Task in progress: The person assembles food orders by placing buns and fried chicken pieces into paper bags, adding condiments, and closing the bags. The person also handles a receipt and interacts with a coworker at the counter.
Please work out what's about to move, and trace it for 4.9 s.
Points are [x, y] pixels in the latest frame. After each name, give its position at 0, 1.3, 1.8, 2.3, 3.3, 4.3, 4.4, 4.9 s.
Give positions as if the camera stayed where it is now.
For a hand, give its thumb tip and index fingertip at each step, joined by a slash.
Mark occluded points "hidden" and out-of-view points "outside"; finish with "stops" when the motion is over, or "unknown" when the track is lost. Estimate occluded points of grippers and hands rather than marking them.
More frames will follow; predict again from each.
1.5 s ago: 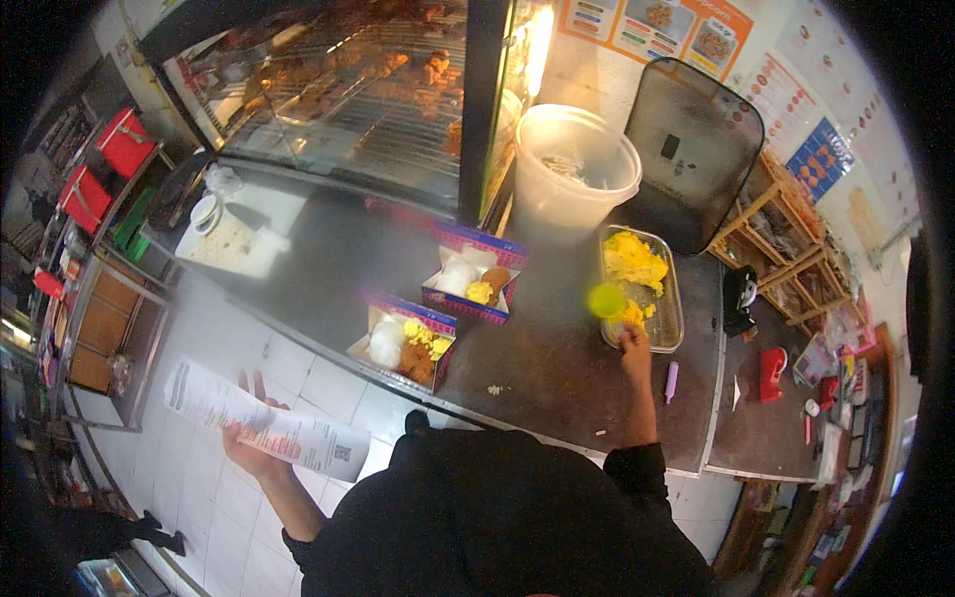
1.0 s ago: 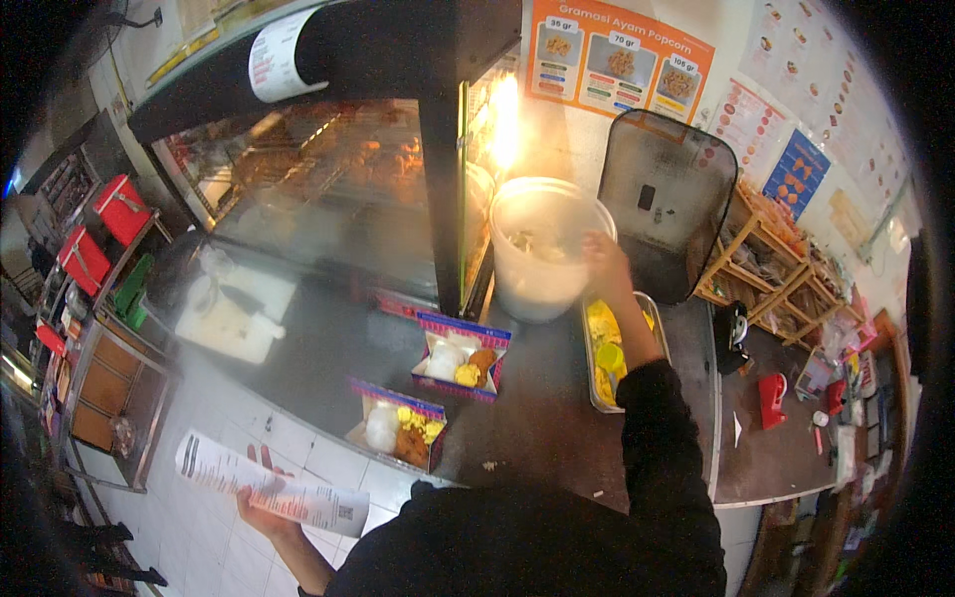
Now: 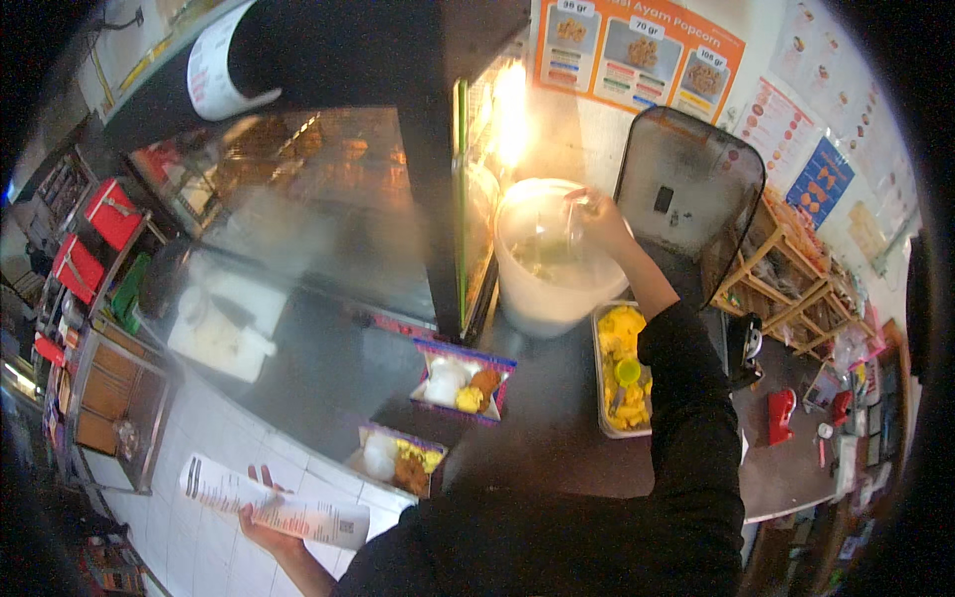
long printed receipt: [275, 504] [256, 562] [256, 565] [257, 555] [258, 491] [260, 519] [261, 525] [256, 503]
clear packet of greens: [575, 224] [409, 464] [404, 462] [407, 465] [383, 447] [551, 266] [542, 264] hidden
left hand: [244, 506]/[246, 469] [244, 568]/[233, 532] [242, 570]/[232, 536] [242, 560]/[231, 526] [234, 487]/[243, 451] [231, 518]/[232, 488] [231, 523]/[231, 494] [226, 504]/[226, 476]
right hand: [569, 205]/[563, 195] [404, 455]/[385, 434] [406, 455]/[402, 440] [414, 457]/[409, 445] [402, 467]/[389, 449] [568, 277]/[565, 269] [562, 279]/[561, 270] [565, 243]/[567, 242]

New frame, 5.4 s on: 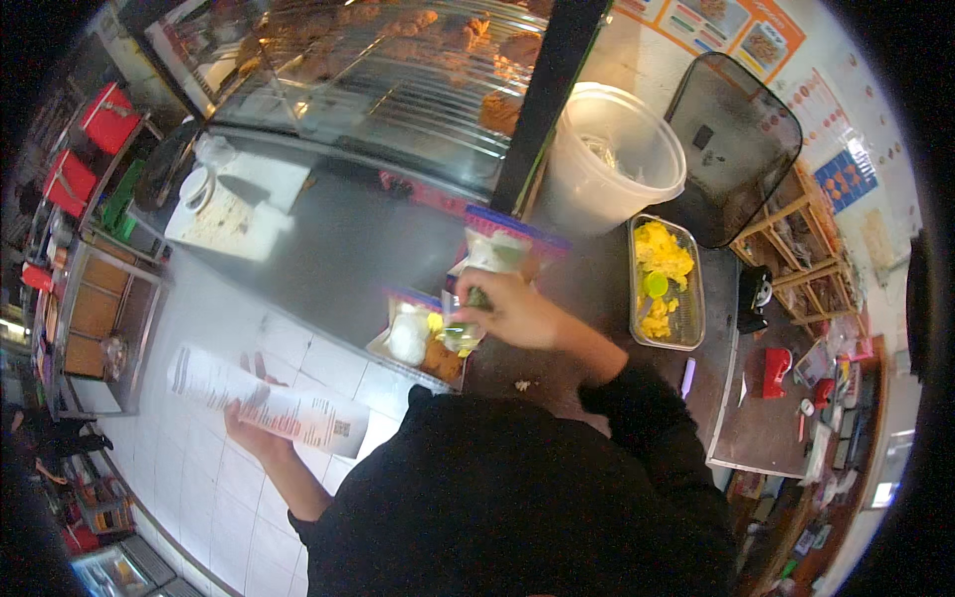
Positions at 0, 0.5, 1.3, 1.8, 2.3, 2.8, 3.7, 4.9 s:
long printed receipt: [269, 403] [316, 335] [681, 387] [677, 401] [685, 392] stops
purple highlighter: [688, 376] [688, 376] [692, 379] [713, 406] [675, 389] [677, 391] [691, 384] [693, 396]
clear packet of greens: [467, 313] [426, 355] stops
left hand: [233, 404]/[242, 358] [292, 331]/[304, 292] [675, 371]/[676, 355] [653, 407]/[670, 370] [654, 406]/[670, 364] [658, 407]/[671, 365] [665, 404]/[675, 363] [508, 382]/[492, 363]
right hand: [458, 307]/[467, 297] [483, 377]/[490, 369] [681, 389]/[687, 376] [700, 411]/[706, 401] [663, 396]/[673, 380] [667, 401]/[673, 387] [686, 390]/[689, 380] [810, 320]/[811, 317]

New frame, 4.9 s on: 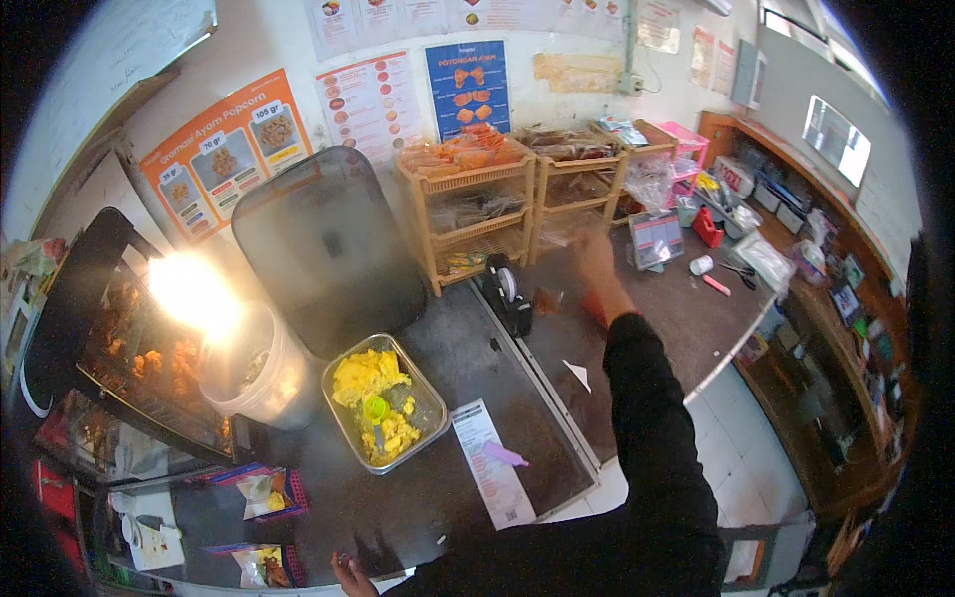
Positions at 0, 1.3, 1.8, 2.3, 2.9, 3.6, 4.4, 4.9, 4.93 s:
printed cardboard meal box: [261, 564] [261, 564] [261, 564] [261, 564] [278, 556] [273, 556] [282, 565] [288, 562] [288, 561]
packet of red-brown sauce: hidden [560, 147] [374, 512] [256, 572] [265, 562] [265, 562] hidden hidden hidden
left hand: [350, 557]/[331, 550] [378, 588]/[370, 580] outside/[326, 593] outside [261, 566]/[249, 559] [252, 560]/[231, 550] [266, 577]/[259, 563] [295, 592]/[264, 551] [294, 591]/[263, 549]
right hand: [579, 240]/[579, 236] [569, 140]/[580, 131] [367, 496]/[372, 485] [264, 569]/[263, 562] [284, 532]/[280, 516] [292, 529]/[284, 515] [320, 569]/[307, 545] [294, 560]/[314, 544] [293, 557]/[312, 544]

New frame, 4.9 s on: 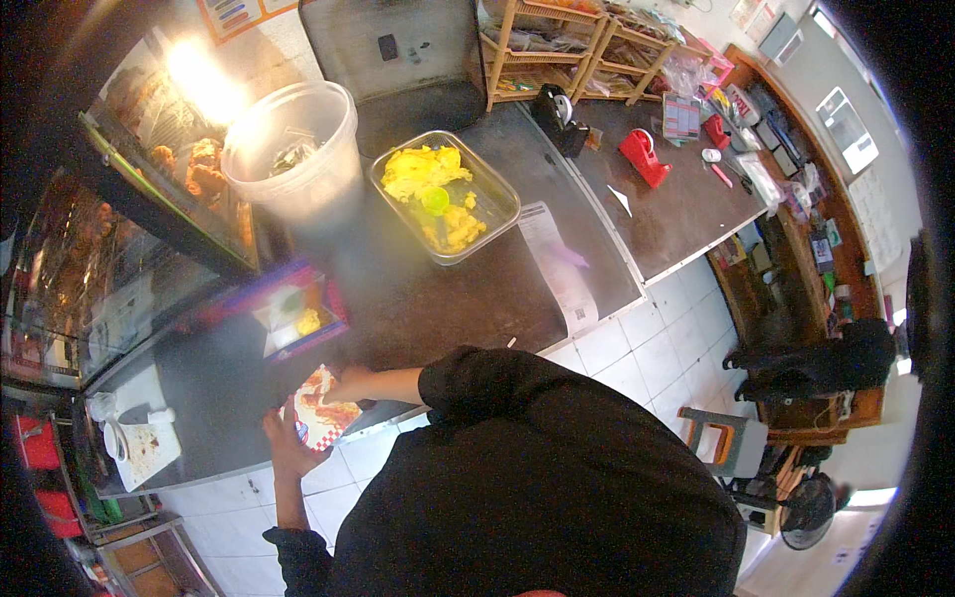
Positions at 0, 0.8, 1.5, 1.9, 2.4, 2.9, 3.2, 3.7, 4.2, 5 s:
printed cardboard meal box: [321, 407] [457, 331] [457, 317] [453, 312] [456, 310] [458, 318] [464, 309] [658, 214] [673, 227] [669, 226]
printed cardboard meal box: [295, 310] [295, 310] [295, 310] [295, 310] [295, 310] [295, 310] [295, 310] [295, 310] [296, 313] [430, 314]
left hand: [327, 449]/[289, 398] [449, 372]/[454, 316] [443, 320]/[442, 295] [440, 314]/[438, 292] [441, 315]/[444, 291] [452, 345]/[446, 300] [468, 333]/[452, 289] [374, 323]/[349, 313] [333, 325]/[313, 320] [460, 351]/[451, 350]
right hand: [323, 403]/[340, 383] [490, 298]/[485, 307] [472, 345]/[461, 336] [466, 338]/[460, 331] [461, 327]/[458, 317] [470, 327]/[453, 297] [481, 312]/[462, 285] [670, 235]/[680, 211] [678, 254]/[684, 240] [653, 119]/[656, 112]

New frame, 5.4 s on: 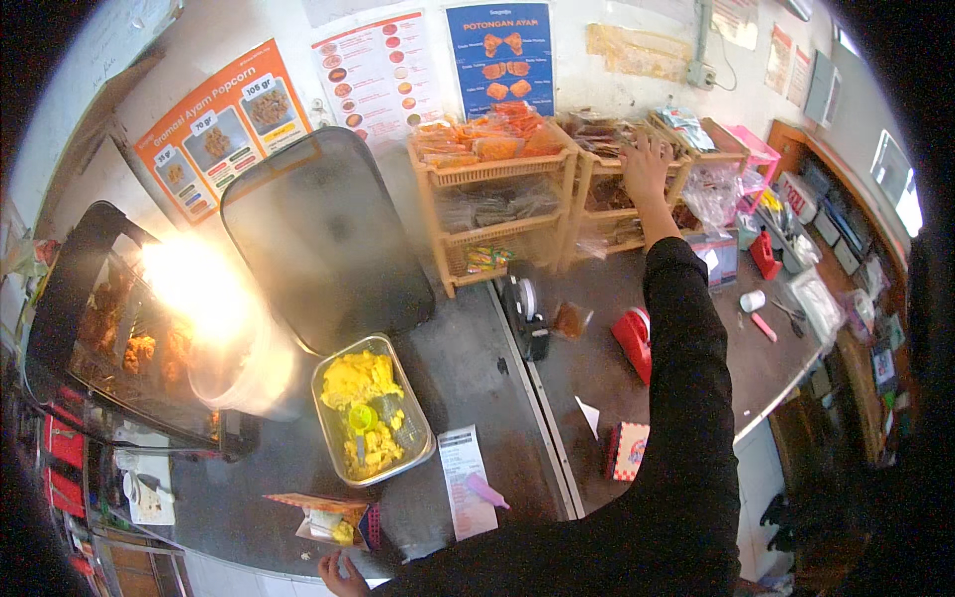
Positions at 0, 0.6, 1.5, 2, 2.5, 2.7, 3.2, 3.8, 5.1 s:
printed cardboard meal box: [331, 521] [331, 521] [331, 521] [336, 498] [354, 508] [351, 513] [354, 514] [344, 518] [347, 519]
packet of red-brown sauce: hidden [572, 150] [336, 507] [336, 507] hidden hidden hidden hidden hidden
left hand: [344, 557]/[335, 553] [337, 568]/[330, 562] [294, 525]/[270, 513] [309, 489]/[292, 474] [313, 500]/[311, 483] [307, 517]/[311, 503] [351, 543]/[338, 496] [334, 529]/[348, 486] [332, 541]/[331, 512]
right hand: [622, 157]/[625, 149] [581, 138]/[590, 134] [357, 518]/[357, 495] [356, 491]/[372, 469] [394, 506]/[382, 494] [397, 527]/[384, 511] [382, 518]/[377, 499] [360, 548]/[346, 541] [343, 537]/[339, 531]

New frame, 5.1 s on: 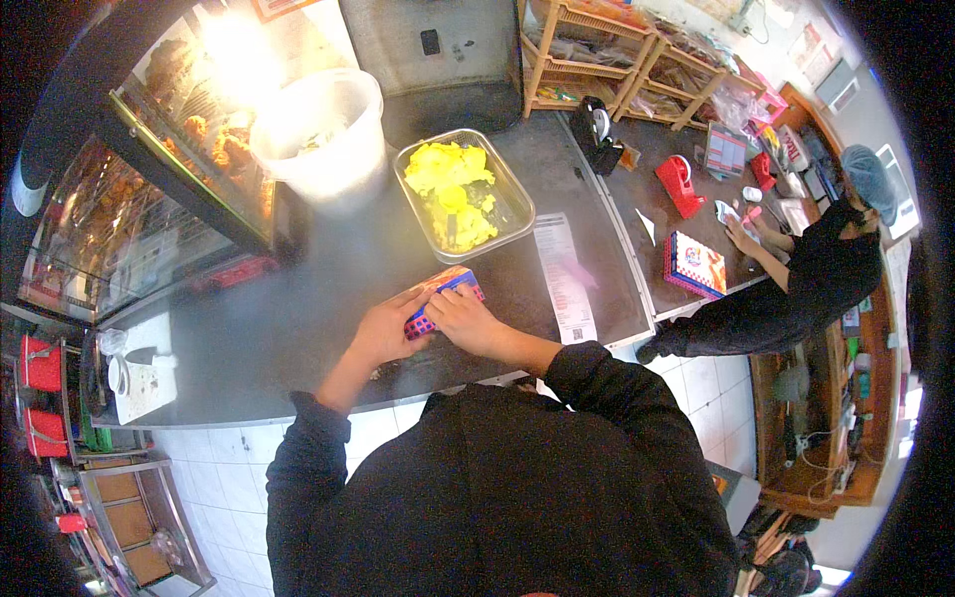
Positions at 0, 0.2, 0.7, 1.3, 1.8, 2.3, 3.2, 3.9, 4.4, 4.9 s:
long printed receipt: [564, 279] [564, 279] [564, 279] [564, 279] [564, 279] [564, 279] [563, 255] [676, 290] [672, 293] [725, 263]
printed cardboard meal box: [440, 301] [433, 303] [433, 301] [435, 321] [434, 325] [434, 325] [439, 320] [729, 231] [691, 238] [742, 199]
purple highlighter: [580, 275] [580, 275] [570, 263] [571, 250] [558, 257] [577, 280] [606, 239] hidden hidden hidden
left hand: [421, 332]/[427, 290] [421, 335]/[428, 288] [420, 336]/[428, 290] [466, 345]/[472, 316] [560, 335]/[561, 309] [557, 332]/[561, 308] [444, 352]/[439, 281] [717, 253]/[743, 194] [692, 258]/[707, 218] [739, 211]/[753, 163]
right hand: [438, 322]/[435, 313] [444, 317]/[434, 289] [574, 270]/[574, 254] [579, 259]/[577, 252] [568, 267]/[562, 257] [576, 301]/[574, 285] [561, 297]/[577, 270] [682, 313]/[685, 301] [694, 321]/[689, 304] [734, 260]/[740, 243]

